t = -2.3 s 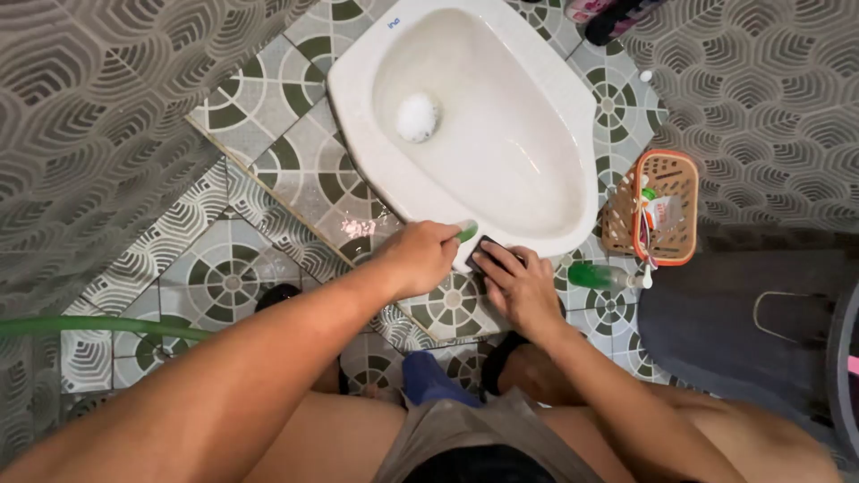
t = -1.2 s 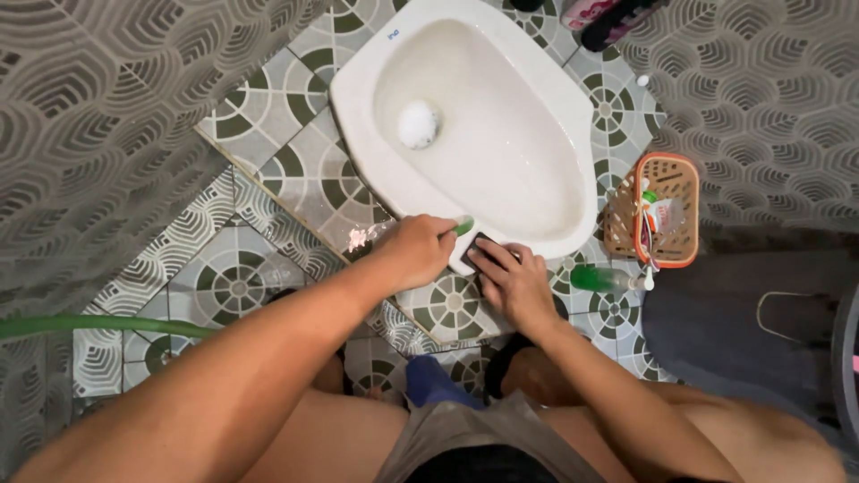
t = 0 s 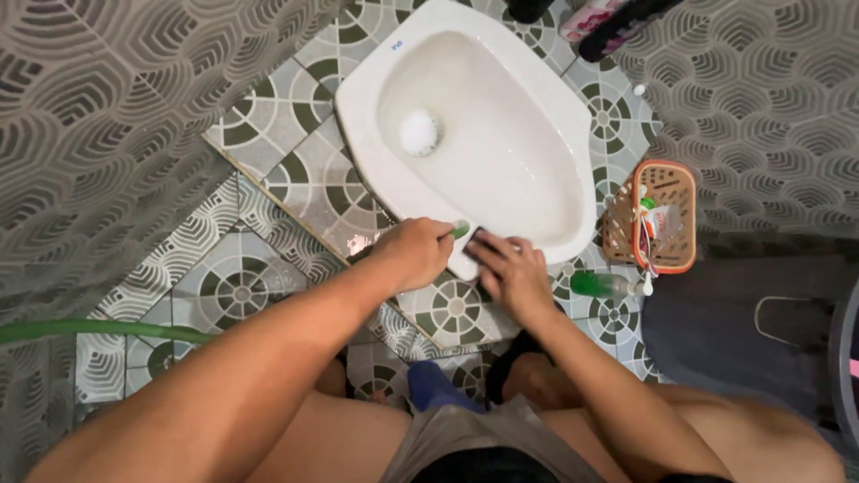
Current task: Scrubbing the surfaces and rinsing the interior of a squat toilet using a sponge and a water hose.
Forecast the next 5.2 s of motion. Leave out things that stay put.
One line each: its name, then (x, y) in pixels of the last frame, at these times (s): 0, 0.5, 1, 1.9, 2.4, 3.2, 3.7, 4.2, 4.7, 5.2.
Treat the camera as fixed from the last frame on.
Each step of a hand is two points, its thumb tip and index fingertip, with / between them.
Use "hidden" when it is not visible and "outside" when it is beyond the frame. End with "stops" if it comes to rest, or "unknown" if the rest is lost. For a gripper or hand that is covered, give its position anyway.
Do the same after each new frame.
green water hose: (459, 231) (460, 227) (454, 223) (449, 222) (444, 220) (442, 220) (440, 220) (436, 221) stops
black scrubbing sponge: (478, 244) (473, 253) (474, 236) (457, 246) (456, 240) (459, 238) (474, 222) (469, 223) (455, 233) (456, 246)
left hand: (452, 238)/(453, 234) (451, 234)/(454, 232) (446, 230)/(446, 232) (441, 226)/(442, 226) (436, 225)/(433, 232) (434, 226)/(431, 230) (432, 225)/(429, 231) stops
right hand: (484, 276)/(471, 246) (478, 283)/(466, 256) (482, 267)/(464, 237) (464, 276)/(452, 247) (466, 271)/(450, 244) (469, 271)/(450, 242) (475, 249)/(465, 221) (472, 250)/(460, 224) (461, 263)/(446, 235) (461, 276)/(449, 248)

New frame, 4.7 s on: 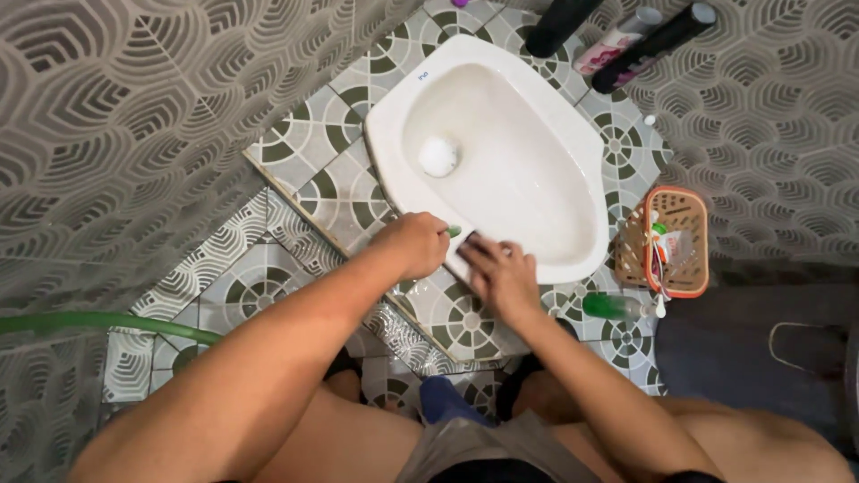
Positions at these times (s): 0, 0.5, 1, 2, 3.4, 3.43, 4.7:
green water hose: (454, 231) (450, 234) (453, 234) (447, 226) (443, 222) (441, 220) (438, 215)
black scrubbing sponge: (471, 247) (472, 259) (478, 269) (462, 244) (460, 243) (456, 240) (459, 230)
left hand: (447, 234)/(442, 240) (443, 237)/(441, 243) (446, 236)/(443, 243) (440, 230)/(437, 239) (436, 224)/(432, 231) (435, 224)/(431, 232) (431, 217)/(430, 226)
right hand: (477, 276)/(463, 248) (477, 288)/(465, 261) (485, 300)/(473, 274) (468, 277)/(458, 247) (464, 275)/(451, 245) (467, 268)/(454, 239) (461, 264)/(449, 235)

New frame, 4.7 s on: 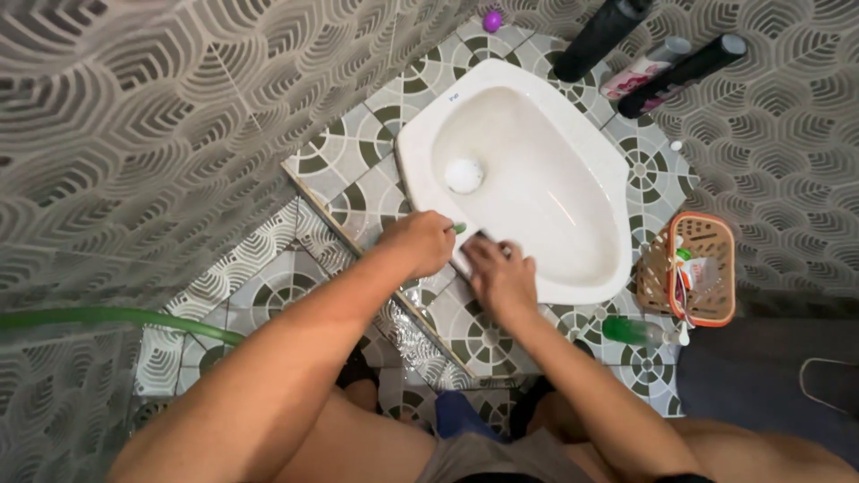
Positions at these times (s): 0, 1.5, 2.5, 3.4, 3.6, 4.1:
green water hose: (458, 228) (449, 220) (439, 211) (419, 177) (411, 179) (427, 186)
black scrubbing sponge: (476, 244) (467, 228) (452, 224) (438, 186) (430, 175) (456, 218)
left hand: (450, 230)/(449, 238) (441, 222)/(437, 231) (430, 214)/(429, 221) (413, 183)/(410, 193) (406, 185)/(405, 190) (422, 190)/(418, 202)
right hand: (477, 278)/(466, 249) (469, 257)/(461, 230) (457, 256)/(444, 231) (426, 220)/(419, 194) (420, 207)/(414, 185) (437, 280)/(453, 221)

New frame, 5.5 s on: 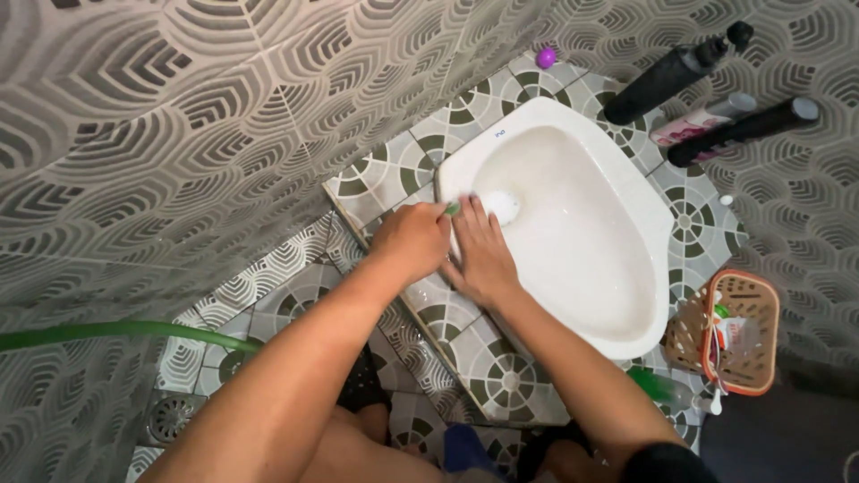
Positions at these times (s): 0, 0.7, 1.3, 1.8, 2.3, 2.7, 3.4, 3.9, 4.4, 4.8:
green water hose: (451, 209) (451, 185) (449, 183) (446, 150) (447, 150) (440, 146) (441, 152) (443, 156) stops
black scrubbing sponge: (470, 204) (468, 153) (468, 214) (513, 119) (476, 167) (470, 159) (475, 147) (472, 149) (470, 150) (469, 157)
left hand: (446, 216)/(446, 220) (447, 196)/(448, 200) (446, 191)/(445, 194) (441, 161)/(440, 153) (439, 154)/(444, 153) (433, 152)/(434, 152) (432, 156)/(433, 155) (435, 160)/(435, 159) stops
right hand: (438, 258)/(457, 200) (442, 201)/(459, 151) (445, 264)/(458, 217) (503, 147)/(510, 111) (475, 204)/(466, 170) (483, 182)/(464, 158) (486, 174)/(466, 162) (485, 174)/(462, 161) (483, 182)/(461, 174) (485, 190)/(459, 177)

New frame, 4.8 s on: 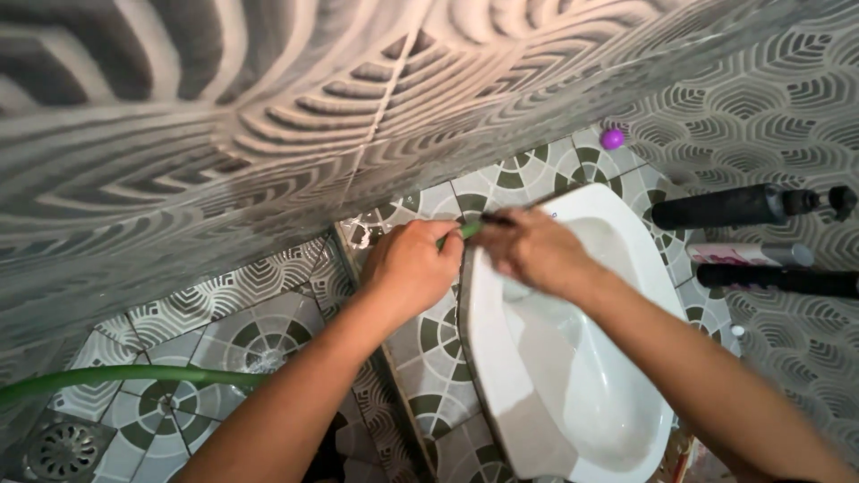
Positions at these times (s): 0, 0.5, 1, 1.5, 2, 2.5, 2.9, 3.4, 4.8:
green water hose: (466, 231) (463, 227) (467, 225) (461, 216) (462, 217) (465, 215) (466, 220) (473, 224) (526, 239)
black scrubbing sponge: (493, 221) (476, 253) (503, 207) (536, 196) (488, 236) (499, 216) (493, 233) (509, 217) (566, 203)
left hand: (456, 235)/(456, 229) (454, 232)/(455, 228) (458, 230)/(456, 221) (450, 225)/(448, 215) (452, 223)/(452, 215) (452, 225)/(452, 216) (451, 227)/(451, 218) (454, 232)/(456, 224) (501, 254)/(509, 241)
right hand: (500, 265)/(474, 241) (488, 297)/(458, 272) (515, 230)/(501, 212) (539, 229)/(521, 200) (478, 274)/(478, 252) (483, 265)/(488, 245) (480, 274)/(479, 251) (489, 254)/(491, 234) (533, 231)/(546, 210)

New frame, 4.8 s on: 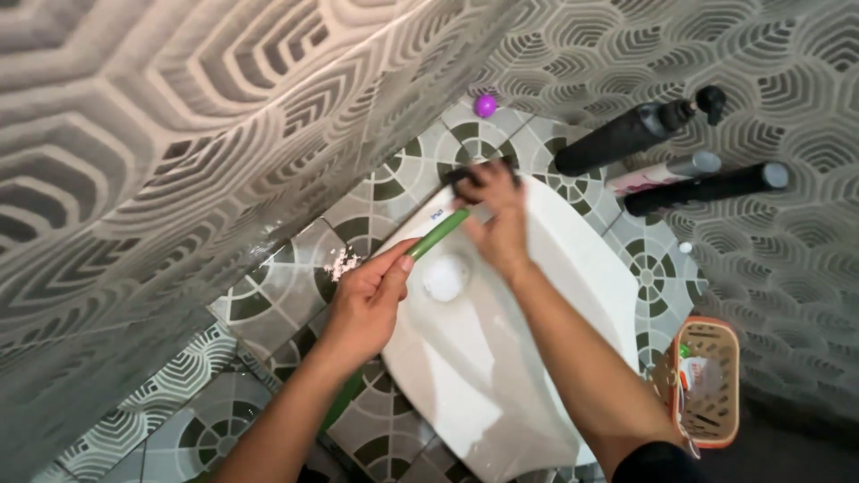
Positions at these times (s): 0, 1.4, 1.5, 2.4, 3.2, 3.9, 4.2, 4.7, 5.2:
green water hose: (432, 237) (486, 240) (497, 237) (514, 232) (545, 264) (554, 274) (561, 290) (564, 295) (560, 340)
black scrubbing sponge: (478, 177) (571, 223) (576, 229) (524, 181) (577, 239) (612, 279) (570, 229) (585, 239) (619, 319)
left hand: (409, 263)/(419, 243) (464, 267)/(474, 247) (473, 263)/(485, 246) (492, 256)/(502, 238) (522, 286)/(530, 270) (530, 295)/(541, 278) (542, 306)/(550, 291) (544, 313)/(550, 297) (542, 355)/(549, 341)
right hand: (456, 215)/(460, 191) (558, 240)/(561, 218) (562, 245)/(567, 225) (517, 201)/(518, 179) (567, 259)/(570, 235) (598, 296)/(605, 274) (563, 249)/(569, 226) (572, 254)/(580, 234) (607, 338)/(613, 314)

